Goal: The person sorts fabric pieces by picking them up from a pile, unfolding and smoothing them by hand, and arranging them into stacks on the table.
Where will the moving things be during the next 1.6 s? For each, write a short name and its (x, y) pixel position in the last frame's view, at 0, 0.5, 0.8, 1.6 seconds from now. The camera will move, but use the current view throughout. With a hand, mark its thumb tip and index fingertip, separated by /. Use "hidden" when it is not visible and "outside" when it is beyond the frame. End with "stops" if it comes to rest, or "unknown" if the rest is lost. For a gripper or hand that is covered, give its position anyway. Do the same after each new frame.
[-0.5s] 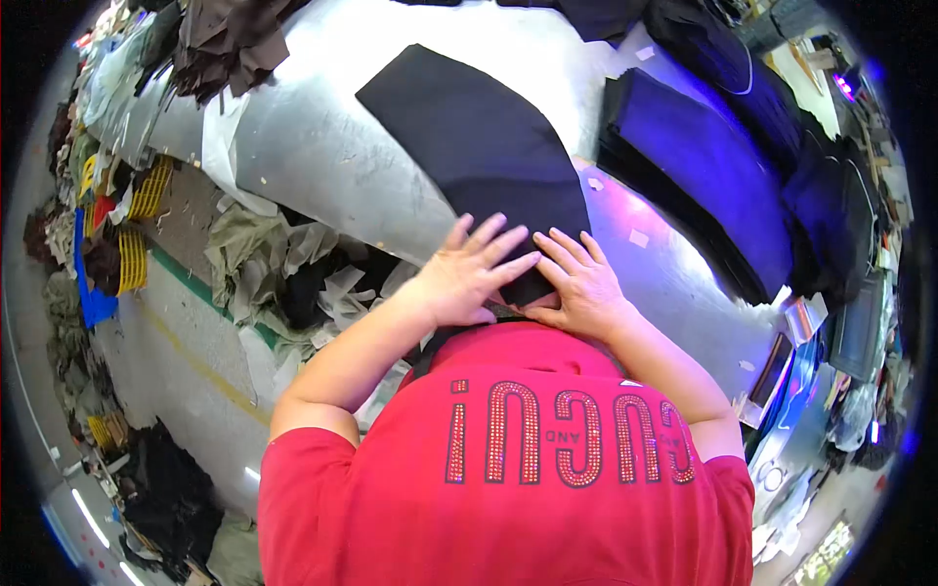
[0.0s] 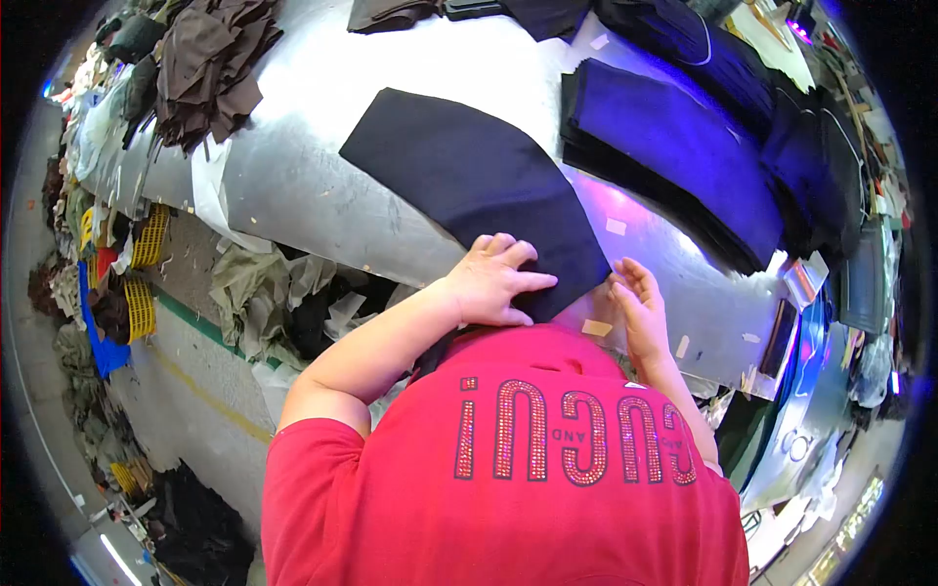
black fabric panel: (481, 188) (492, 196) (491, 201) (522, 223)
left hand: (522, 314)/(553, 278) (527, 197)/(553, 200) (516, 205)/(551, 208) (424, 192)/(380, 153)
right hand: (615, 287)/(625, 259) (626, 269)/(591, 267) (614, 253)/(580, 251) (615, 282)/(610, 269)

